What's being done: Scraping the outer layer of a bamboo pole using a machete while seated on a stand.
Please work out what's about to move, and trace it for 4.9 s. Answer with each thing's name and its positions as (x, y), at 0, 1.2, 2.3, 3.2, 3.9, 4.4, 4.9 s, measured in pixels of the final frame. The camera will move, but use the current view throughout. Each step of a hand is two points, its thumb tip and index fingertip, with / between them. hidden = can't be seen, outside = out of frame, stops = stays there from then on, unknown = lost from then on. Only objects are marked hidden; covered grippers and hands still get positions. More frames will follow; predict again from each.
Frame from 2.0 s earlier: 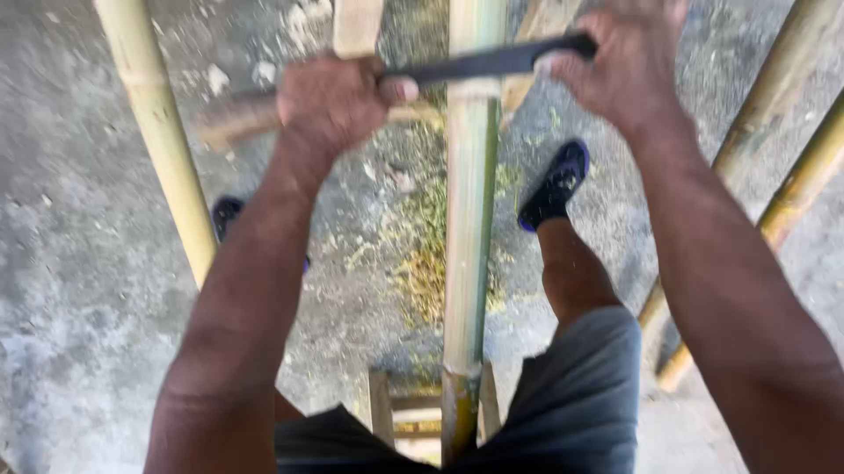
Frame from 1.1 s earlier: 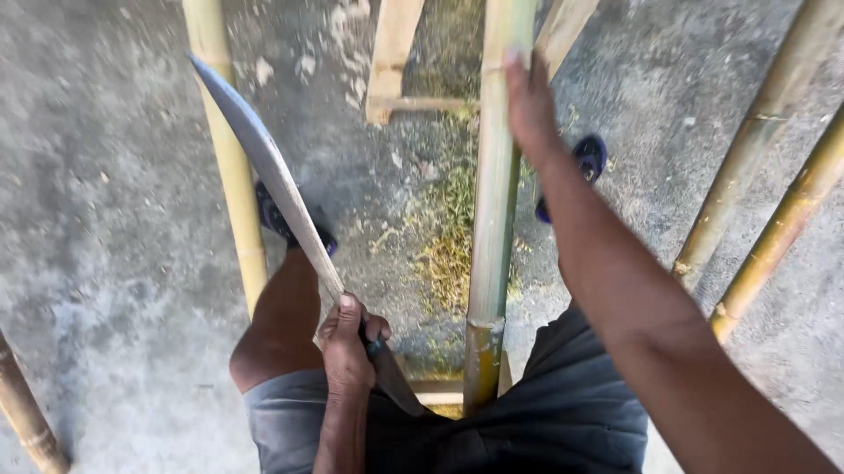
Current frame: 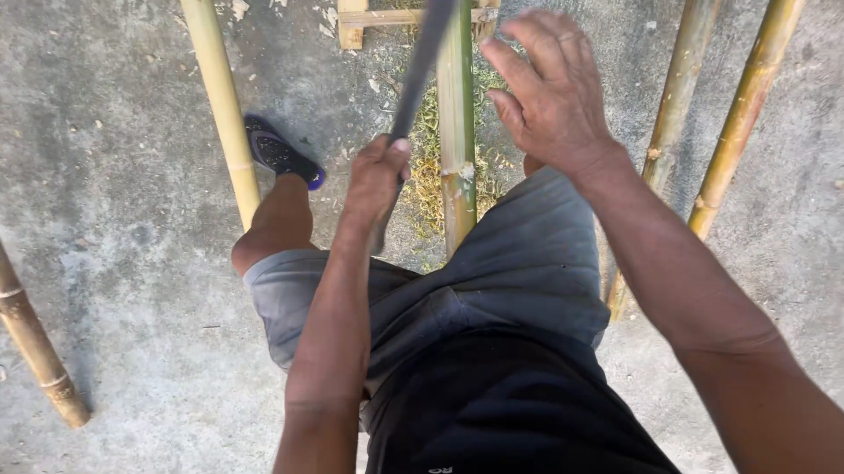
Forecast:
machete with wooden handle: (411, 95) (448, 174) (453, 134) (425, 105) (440, 159) (439, 156) (449, 158)
left hand: (408, 141)/(407, 161) (430, 145)/(398, 153) (430, 171)/(414, 186) (428, 184)/(402, 188) (422, 158)/(393, 168) (426, 161)/(396, 168) (429, 163)/(400, 179)
right hand: (493, 89)/(496, 43) (513, 145)/(526, 124) (497, 143)/(510, 123) (497, 127)/(513, 112) (498, 149)/(515, 131) (505, 145)/(520, 126) (506, 145)/(516, 125)

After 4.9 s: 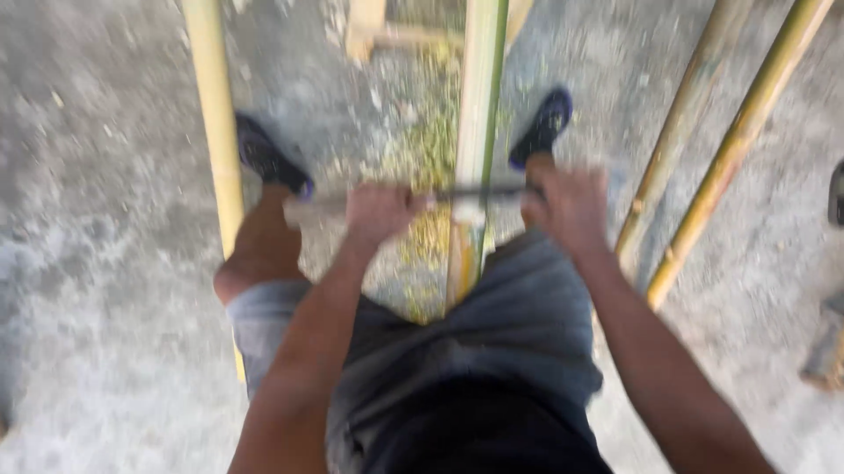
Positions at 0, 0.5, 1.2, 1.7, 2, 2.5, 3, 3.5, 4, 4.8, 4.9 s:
machete with wooden handle: (455, 195) (455, 153) (455, 194) (457, 202) (461, 190) (455, 197) (257, 139) (256, 103) (272, 147) (261, 204) (257, 213)
left hand: (433, 198)/(399, 207) (429, 232)/(406, 241) (435, 205)/(398, 213) (430, 199)/(402, 196) (429, 204)/(398, 212) (430, 225)/(401, 226) (307, 179)/(318, 198) (307, 145)/(315, 162) (305, 178)/(318, 192) (307, 241)/(329, 249) (296, 249)/(319, 258)
right hand: (517, 190)/(530, 169) (519, 202)/(527, 178) (523, 183)/(547, 162) (521, 193)/(533, 169) (521, 190)/(534, 174) (523, 224)/(541, 196) (458, 87)/(527, 36) unknown

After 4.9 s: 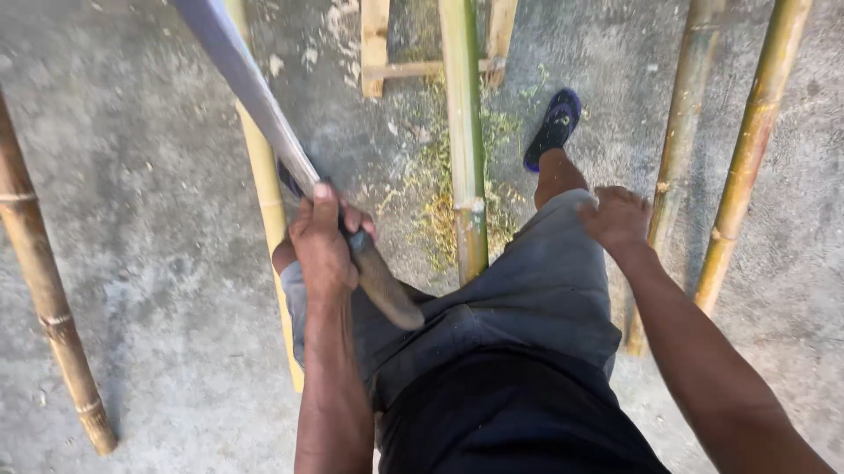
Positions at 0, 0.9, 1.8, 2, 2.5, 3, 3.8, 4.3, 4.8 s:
machete with wooden handle: (290, 151) (422, 223) (365, 224) (369, 217) (376, 215) (381, 203) (363, 226) (334, 260) (354, 270)
partly scraped green bamboo pole: (464, 112) (464, 112) (460, 135) (463, 127) (456, 119) (461, 119) (463, 92) stops
left hand: (318, 183)/(337, 197) (426, 261)/(426, 272) (380, 239)/(383, 250) (385, 234)/(387, 245) (389, 226)/(391, 231) (396, 219)/(394, 223) (380, 230)/(380, 234) (345, 274)/(357, 278) (356, 305)/(361, 317)
right hand: (581, 205)/(595, 190) (559, 107)/(550, 111) (443, 197)/(448, 187) (442, 191)/(453, 182) (443, 186)/(462, 171) (441, 214)/(460, 197) (606, 211)/(605, 204) (609, 327)/(589, 330) (587, 274)/(620, 240)

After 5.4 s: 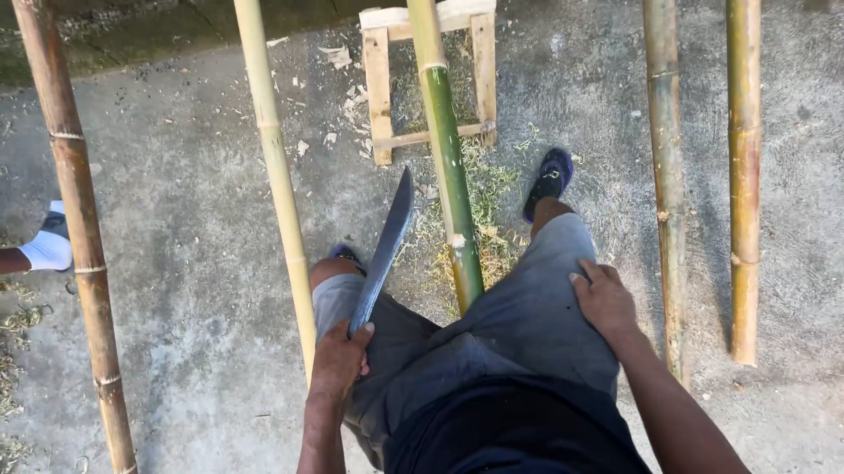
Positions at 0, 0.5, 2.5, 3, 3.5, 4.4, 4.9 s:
machete with wooden handle: (367, 300) (373, 310) (408, 91) (413, 115) (417, 140) (430, 184) (408, 84)
left hand: (370, 327)/(367, 339) (372, 334)/(361, 350) (397, 91)/(381, 103) unknown
right hand: (575, 277)/(591, 258) (580, 278)/(587, 266) (461, 83)/(479, 89) unknown

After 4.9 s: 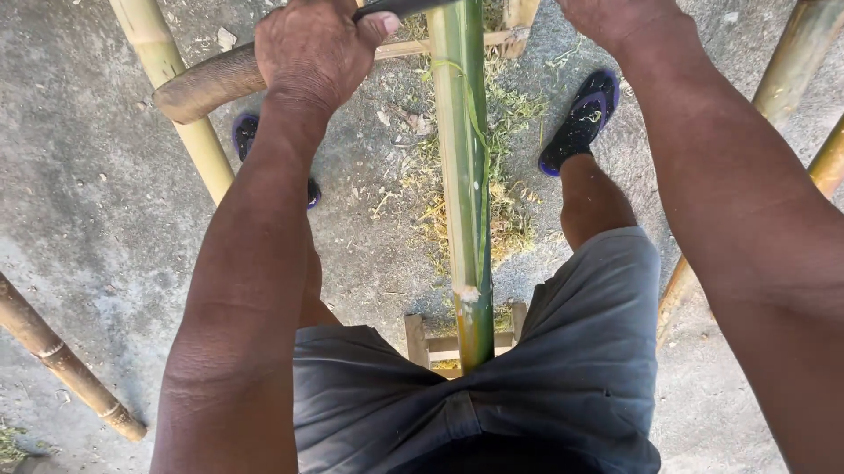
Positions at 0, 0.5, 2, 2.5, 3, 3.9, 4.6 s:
machete with wooden handle: (402, 7) (406, 36) (406, 11) outside outside outside outside
left hand: (398, 22)/(357, 19) (395, 64)/(350, 76) (385, 32)/(341, 54) unknown

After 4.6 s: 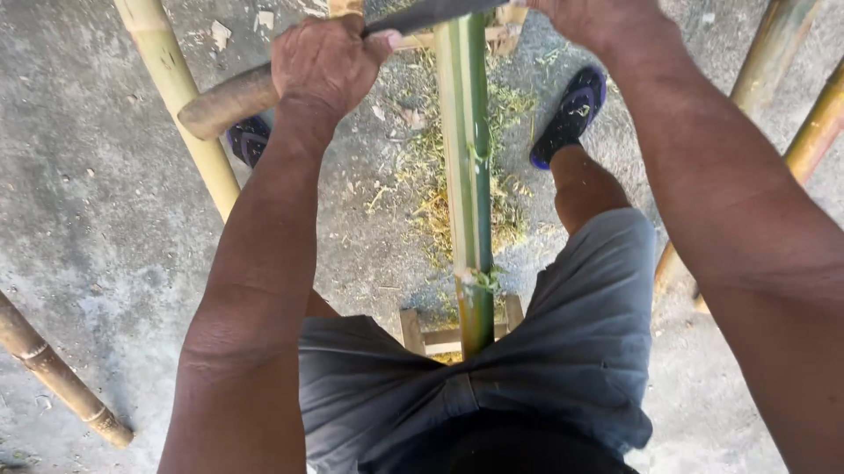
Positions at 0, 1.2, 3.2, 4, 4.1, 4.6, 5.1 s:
machete with wooden handle: (415, 17) (421, 215) (416, 45) (424, 159) (425, 189) (426, 204) (426, 236)
left hand: (400, 39)/(361, 47) (407, 232)/(372, 240) (394, 67)/(356, 73) (407, 181)/(373, 183) (408, 208)/(373, 217) (409, 224)/(386, 221) (415, 243)/(388, 240)
right hand: (515, 30)/(534, 12) (501, 211)/(530, 191) (522, 21)/(555, 18) (503, 152)/(532, 121) (501, 179)/(531, 151) (502, 197)/(522, 172) (503, 226)/(523, 203)

